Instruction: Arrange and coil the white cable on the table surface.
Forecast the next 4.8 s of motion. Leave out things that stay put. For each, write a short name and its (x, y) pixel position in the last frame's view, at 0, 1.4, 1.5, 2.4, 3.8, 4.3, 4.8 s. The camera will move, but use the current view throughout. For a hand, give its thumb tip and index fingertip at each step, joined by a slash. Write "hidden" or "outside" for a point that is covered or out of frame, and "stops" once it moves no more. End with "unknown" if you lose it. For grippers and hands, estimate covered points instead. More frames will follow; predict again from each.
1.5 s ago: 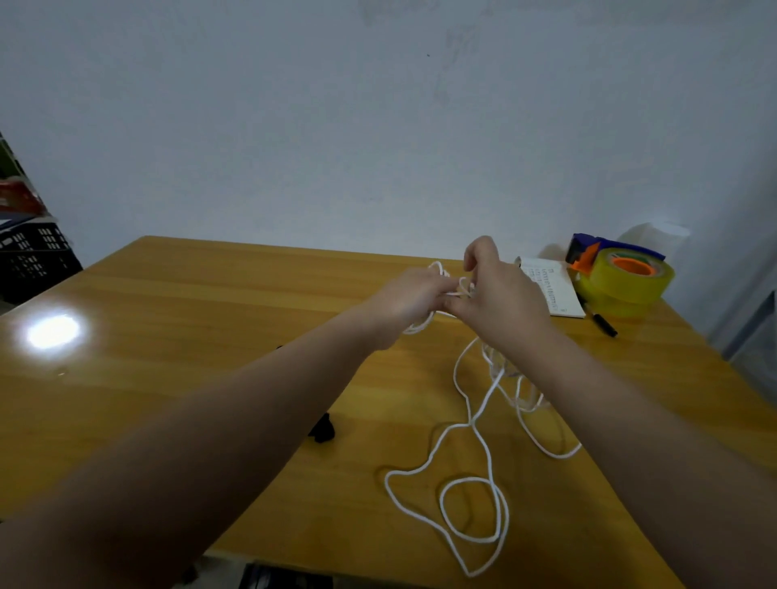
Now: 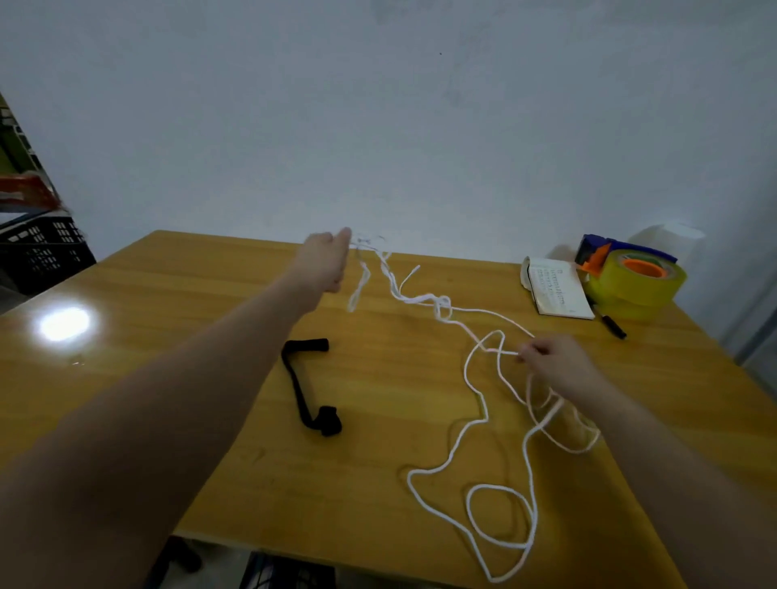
white cable: (476, 352) (477, 383) (475, 386) (476, 393) (463, 379) (438, 360) (448, 369)
left hand: (344, 227)/(338, 249) (429, 270)/(423, 294) (410, 262)/(412, 288) (387, 229)/(385, 256) (427, 283)/(417, 296) (384, 298)/(380, 306) (402, 288)/(390, 294)
right hand: (520, 348)/(515, 359) (426, 273)/(429, 276) (439, 277)/(449, 277) (430, 313)/(439, 311) (472, 262)/(462, 268) (423, 292)/(410, 280) (439, 280)/(434, 283)

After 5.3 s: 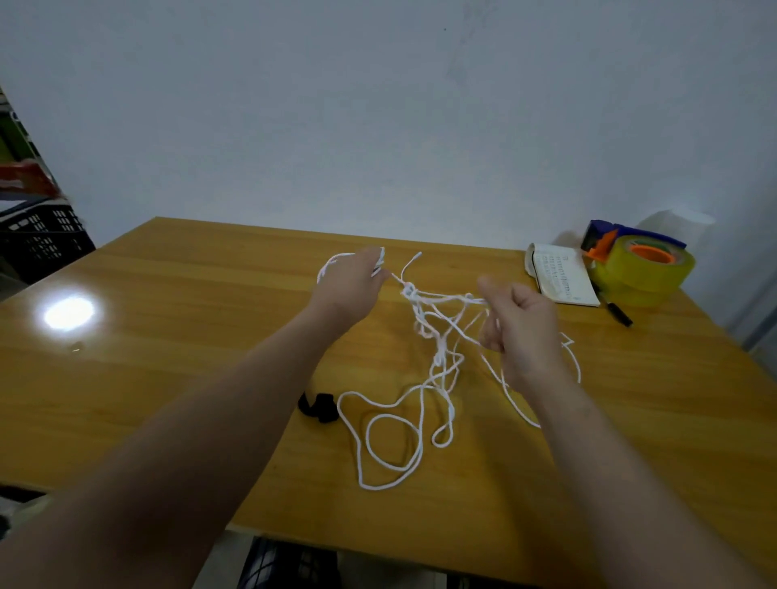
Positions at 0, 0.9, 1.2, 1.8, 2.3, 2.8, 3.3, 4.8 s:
white cable: (439, 358) (446, 369) (436, 368) (426, 363) (426, 359) (431, 360) (459, 362) (459, 348)
left hand: (387, 267)/(375, 268) (438, 294)/(420, 276) (429, 284)/(414, 294) (418, 262)/(408, 275) (401, 242)/(402, 259) (419, 247)/(418, 269) (405, 239)/(397, 247) (358, 249)/(353, 261)
right hand: (477, 279)/(495, 309) (436, 302)/(442, 283) (436, 296)/(434, 299) (442, 290)/(443, 292) (430, 280)/(463, 260) (425, 285)/(442, 264) (458, 267)/(450, 274) (458, 275)/(448, 274)

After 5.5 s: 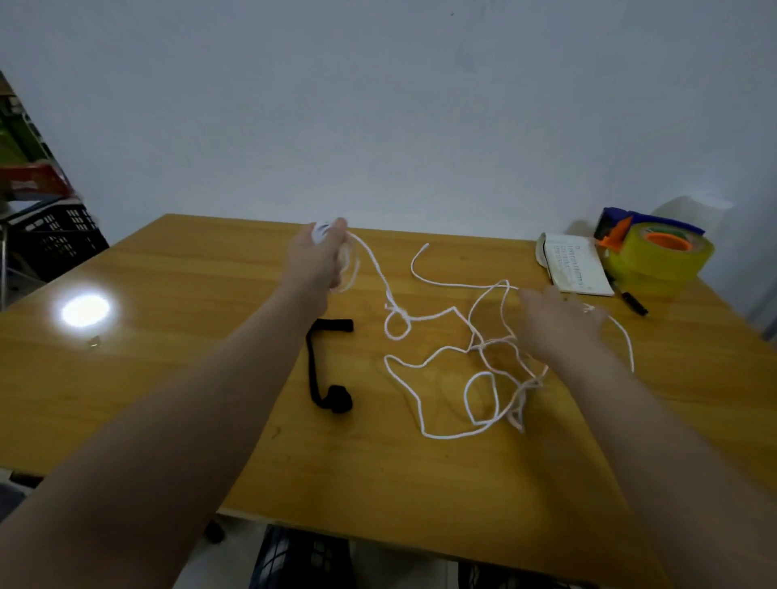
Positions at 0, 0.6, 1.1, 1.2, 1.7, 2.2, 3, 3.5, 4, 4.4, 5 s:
left hand: (340, 221)/(336, 239) (377, 207)/(372, 228) (378, 215)/(375, 234) (403, 218)/(396, 236) (425, 223)/(439, 252) (425, 222)/(410, 250) (426, 211)/(444, 232) (386, 209)/(400, 214) (435, 256)/(460, 260) (463, 239)/(457, 283) (413, 192)/(398, 237)
right hand: (524, 324)/(524, 297) (451, 274)/(447, 287) (497, 307)/(494, 303) (479, 267)/(479, 244) (431, 264)/(419, 260) (428, 247)/(435, 288) (446, 291)/(443, 311) (444, 312)/(429, 302) (433, 259)/(421, 258) (446, 262)/(457, 247) (469, 270)/(476, 298)

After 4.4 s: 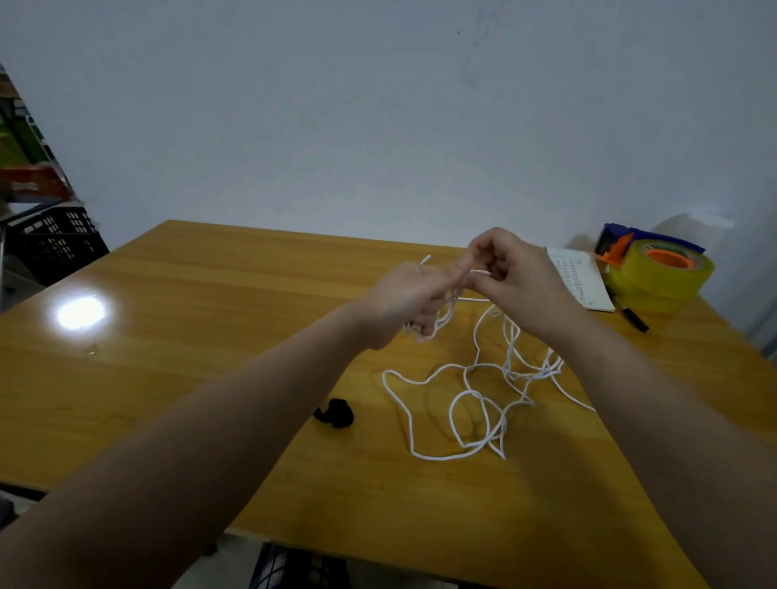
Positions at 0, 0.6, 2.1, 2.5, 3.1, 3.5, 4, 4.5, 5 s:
white cable: (474, 366) (477, 363) (475, 372) (474, 369) (477, 365) (485, 366) (479, 347) (480, 378) (487, 366)
left hand: (469, 255)/(463, 299) (420, 208)/(405, 253) (448, 285)/(452, 324) (444, 302)/(433, 302) (433, 284)/(410, 295) (458, 246)/(436, 272) (427, 195)/(420, 226) (387, 215)/(399, 228) (442, 273)/(434, 289)
right hand: (450, 278)/(462, 263) (473, 285)/(480, 313) (461, 291)/(449, 291) (449, 284)/(453, 309) (480, 270)/(487, 275) (479, 253)/(485, 288) (481, 256)/(465, 278) (457, 323)/(455, 305) (472, 306)/(468, 297)

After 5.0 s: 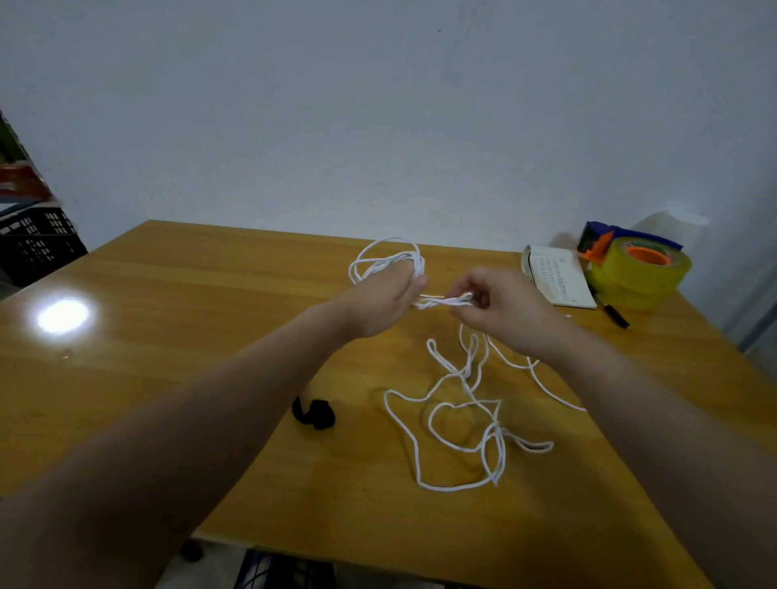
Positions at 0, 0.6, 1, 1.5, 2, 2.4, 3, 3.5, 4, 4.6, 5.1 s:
white cable: (467, 364) (495, 352) (460, 349) (446, 360) (456, 349) (460, 347) (454, 333) (431, 348) (440, 334) (435, 351) (438, 344)
left hand: (423, 272)/(415, 287) (398, 285)/(390, 295) (408, 305)/(387, 315) (380, 232)/(393, 288) (428, 236)/(417, 265) (382, 187)/(370, 229) (376, 227)/(399, 224) (393, 252)/(395, 267) (435, 224)/(451, 307) (420, 225)/(410, 282) (422, 275)/(415, 289)
right hand: (453, 304)/(448, 295) (480, 282)/(494, 301) (541, 235)/(526, 269) (409, 304)/(412, 313) (461, 253)/(464, 279) (469, 275)/(464, 302) (399, 360)/(415, 363) (425, 329)/(399, 323) (426, 279)/(446, 269) (424, 304)/(416, 292) (428, 312)/(437, 318)

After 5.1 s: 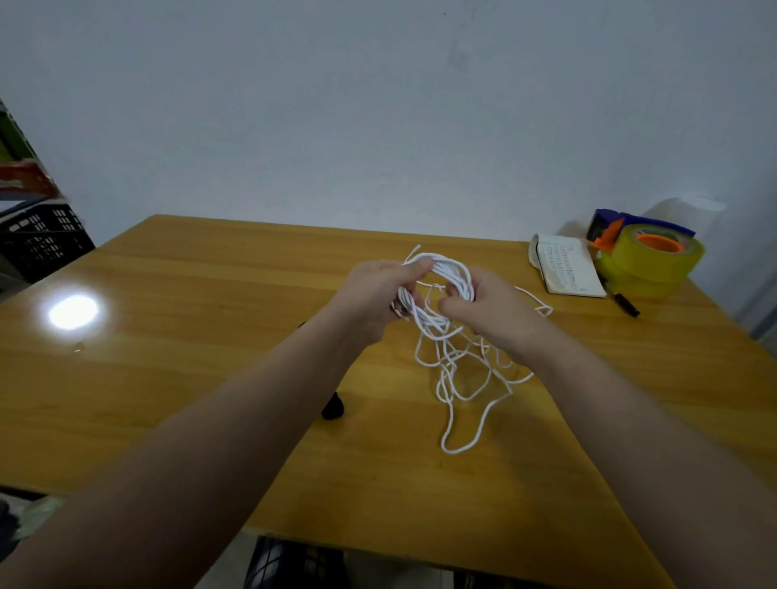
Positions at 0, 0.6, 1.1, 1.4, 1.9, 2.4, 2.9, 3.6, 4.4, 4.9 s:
white cable: (447, 334) (464, 343) (452, 327) (453, 331) (432, 318) (441, 330) (410, 348) (462, 337) stops
left hand: (430, 264)/(423, 279) (465, 261)/(440, 292) (425, 239)/(435, 286) (396, 221)/(402, 245) (356, 190)/(365, 199) (374, 234)/(383, 238) (402, 234)/(406, 239) (460, 271)/(425, 315) (410, 265)/(396, 287) (424, 252)/(409, 277)
right hand: (436, 302)/(446, 308) (445, 312)/(439, 302) (465, 279)/(495, 284) (450, 281)/(448, 269) (423, 371)/(437, 364) (466, 262)/(469, 317) (410, 371)/(444, 364) (454, 269)/(463, 286) (503, 236)/(492, 240) (501, 254)/(525, 279)

